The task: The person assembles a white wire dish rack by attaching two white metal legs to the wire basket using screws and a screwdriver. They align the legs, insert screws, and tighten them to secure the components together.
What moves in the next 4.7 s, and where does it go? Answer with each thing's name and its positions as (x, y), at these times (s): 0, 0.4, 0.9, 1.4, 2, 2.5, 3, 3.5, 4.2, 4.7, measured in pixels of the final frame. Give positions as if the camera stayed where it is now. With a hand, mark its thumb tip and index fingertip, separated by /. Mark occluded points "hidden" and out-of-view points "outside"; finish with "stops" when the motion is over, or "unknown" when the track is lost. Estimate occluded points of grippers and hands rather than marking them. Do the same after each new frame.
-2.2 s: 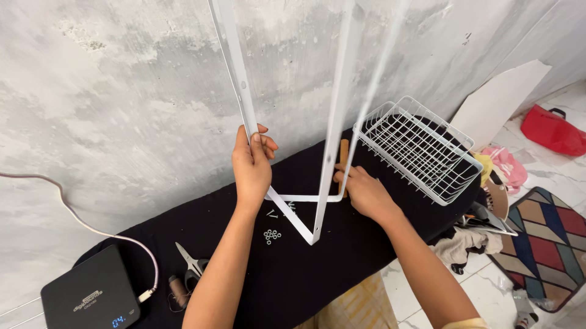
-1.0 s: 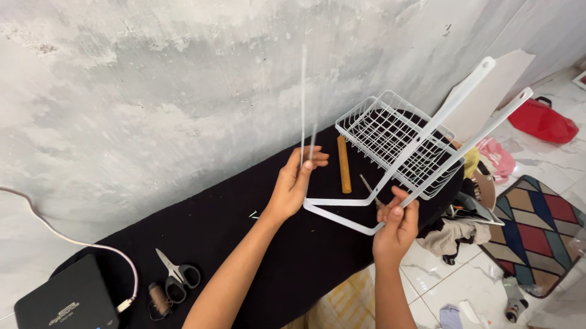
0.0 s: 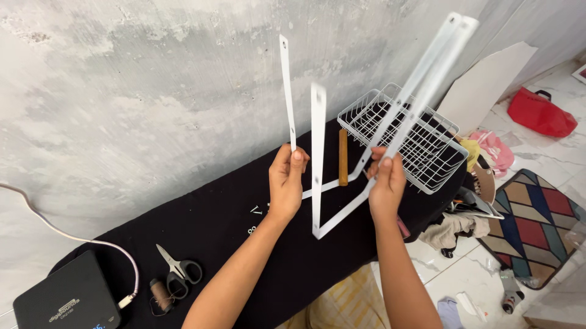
white U-shaped metal leg: (328, 186) (328, 192) (325, 197) (295, 211) (313, 183) (332, 164) (327, 167) (320, 168) (310, 178) (312, 180)
white U-shaped metal leg: (343, 214) (338, 217) (327, 215) (287, 229) (307, 211) (346, 189) (342, 189) stops
wooden handle rod: (343, 157) (343, 157) (343, 157) (330, 157) (355, 155) (362, 161) stops
left hand: (299, 151)/(306, 163) (306, 193)/(311, 159) (295, 157)/(297, 161) (262, 144)/(267, 152) (286, 137)/(284, 141) (323, 157)/(318, 156) (319, 169)/(313, 168) (308, 168)/(307, 167) (293, 157)/(294, 163) (295, 162)/(299, 167)
right hand: (386, 158)/(373, 153) (379, 159)/(365, 154) (397, 160)/(378, 154) (316, 184)/(317, 178) (360, 175)/(365, 163) (320, 215)/(325, 204) (309, 219)/(312, 209) (318, 215)/(319, 215) (316, 214)/(316, 213) (316, 212)/(316, 211)

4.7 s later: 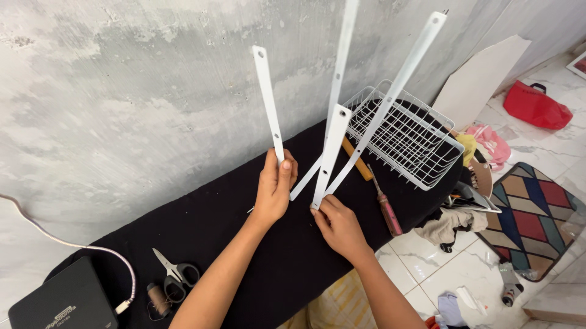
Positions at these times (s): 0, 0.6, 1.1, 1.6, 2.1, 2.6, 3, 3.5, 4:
white U-shaped metal leg: (307, 177) (308, 165) (310, 170) (308, 171) (322, 163) stops
white wire basket: (400, 141) (400, 141) (400, 141) (400, 141) (400, 141) (402, 140) (400, 139) (431, 125) (401, 126)
left hand: (289, 160)/(293, 165) (309, 169)/(313, 175) (321, 183)/(320, 183) stops
right hand: (312, 210)/(312, 209) (314, 207)/(314, 205) (313, 208)/(312, 202) (314, 208)/(315, 206) (452, 161)/(464, 152) (464, 146)/(484, 137) (469, 142)/(465, 143) (498, 140)/(499, 138) (425, 157)/(433, 152)

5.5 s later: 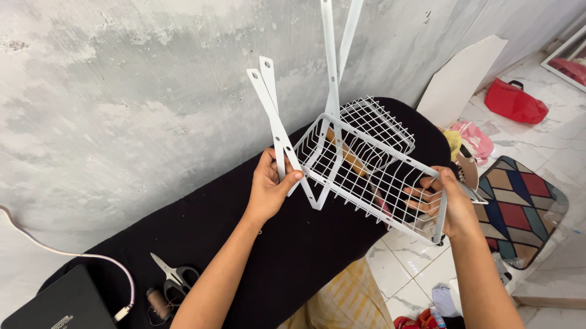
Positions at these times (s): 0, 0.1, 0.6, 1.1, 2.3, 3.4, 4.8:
white wire basket: (371, 178) (373, 179) (367, 182) (322, 172) (329, 172) stops
pink-handled screwdriver: (378, 196) (378, 196) (378, 196) (378, 196) (403, 175) hidden (410, 178)
left hand: (302, 170)/(288, 163) (303, 171)/(291, 163) (312, 180)/(309, 175) (313, 182)/(312, 178) (309, 179)/(308, 175) (309, 181)/(309, 177) (334, 185)/(334, 182)
right hand: (445, 170)/(430, 170) (450, 169)/(433, 170) (439, 168)/(423, 172) (383, 157)/(377, 162) (406, 180)/(408, 173) (358, 162)/(364, 152) (377, 215)/(374, 211)

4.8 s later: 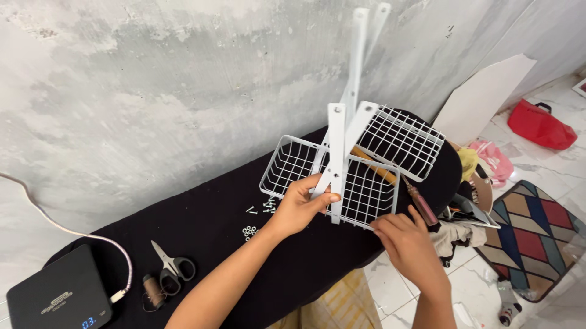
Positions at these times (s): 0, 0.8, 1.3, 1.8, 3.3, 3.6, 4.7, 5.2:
white U-shaped metal leg: (317, 169) (315, 181) (317, 178) (305, 177) (298, 177) (298, 177) (299, 179) (299, 182)
left hand: (336, 197)/(337, 194) (315, 221)/(309, 211) (309, 215)/(301, 210) (304, 215)/(307, 206) (300, 211)/(298, 205) (301, 211)/(299, 206) (304, 215)/(294, 208) (310, 217)/(303, 211)
right hand: (377, 232)/(375, 227) (339, 215)/(342, 216) (344, 217)/(346, 217) (360, 215)/(361, 216) (362, 218)/(364, 215) (363, 217)/(366, 215) (361, 215)/(360, 214) (372, 213)/(372, 209)

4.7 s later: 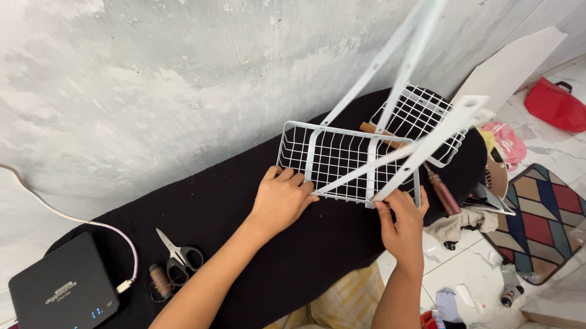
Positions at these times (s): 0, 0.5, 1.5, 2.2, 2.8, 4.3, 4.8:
white U-shaped metal leg: (371, 172) (373, 172) (384, 171) (379, 173) (377, 169) (377, 169) (387, 171)
left hand: (315, 199)/(304, 191) (321, 201)/(314, 195) (323, 202)/(318, 198) (321, 201)/(317, 198) (321, 200)/(318, 195) stops
right hand: (377, 200)/(375, 200) (389, 199)/(390, 195) (389, 201)/(389, 197) (367, 203)/(367, 199) (397, 188)/(404, 179) (341, 165)/(338, 154) (341, 196)/(347, 192)

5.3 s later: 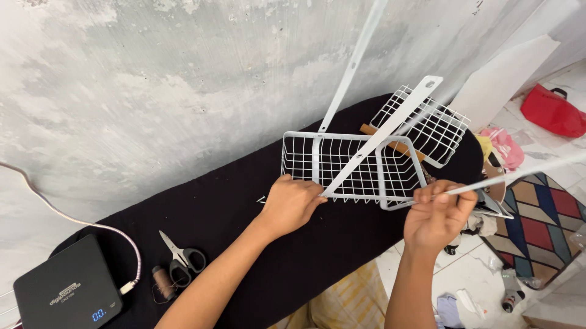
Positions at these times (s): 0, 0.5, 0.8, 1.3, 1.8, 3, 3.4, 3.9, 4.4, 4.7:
white U-shaped metal leg: (381, 177) (369, 174) (374, 173) (372, 174) (367, 175) stops
small metal screw: hidden hidden hidden hidden hidden hidden (333, 194) (317, 187) stops
left hand: (325, 201)/(314, 201) (325, 198)/(315, 199) (325, 196)/(316, 197) (325, 197)/(316, 197) (324, 195)/(316, 195) (319, 191)/(311, 192) (320, 192)/(314, 193) (318, 191)/(312, 191) (320, 191)/(311, 191) (322, 196)/(309, 189)
right hand: (442, 193)/(450, 194) (449, 177)/(453, 161) (465, 181)/(476, 166) (452, 195)/(492, 192) (424, 210)/(452, 205) (309, 227)/(310, 222) (337, 197)/(335, 191) (323, 193)/(321, 187) (324, 190)/(328, 180) (322, 191)/(324, 185)

